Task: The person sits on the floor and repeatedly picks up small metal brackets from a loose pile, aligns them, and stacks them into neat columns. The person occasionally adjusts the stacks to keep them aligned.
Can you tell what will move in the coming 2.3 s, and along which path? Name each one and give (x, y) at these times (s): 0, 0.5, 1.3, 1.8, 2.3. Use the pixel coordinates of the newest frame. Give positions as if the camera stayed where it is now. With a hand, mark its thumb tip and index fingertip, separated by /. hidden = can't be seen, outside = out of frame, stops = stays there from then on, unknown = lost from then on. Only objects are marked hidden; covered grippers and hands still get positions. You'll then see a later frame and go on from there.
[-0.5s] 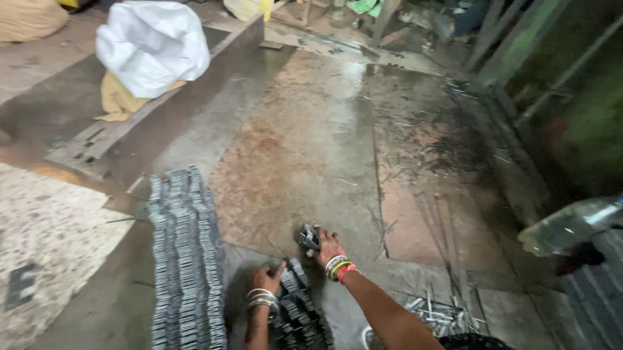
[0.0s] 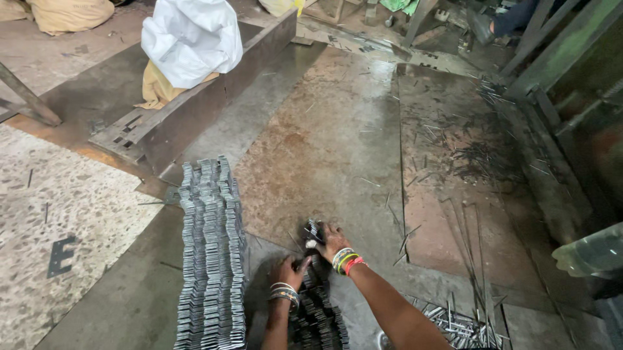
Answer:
bunch of metal brackets: (313, 232) (304, 248) hidden hidden hidden
small metal bracket: hidden hidden (392, 348) outside outside
left hand: (311, 260)/(295, 260) (305, 261)/(296, 262) outside outside outside
right hand: (316, 246)/(324, 222) (308, 263)/(306, 243) (385, 349)/(390, 330) outside/(369, 346) outside/(375, 342)

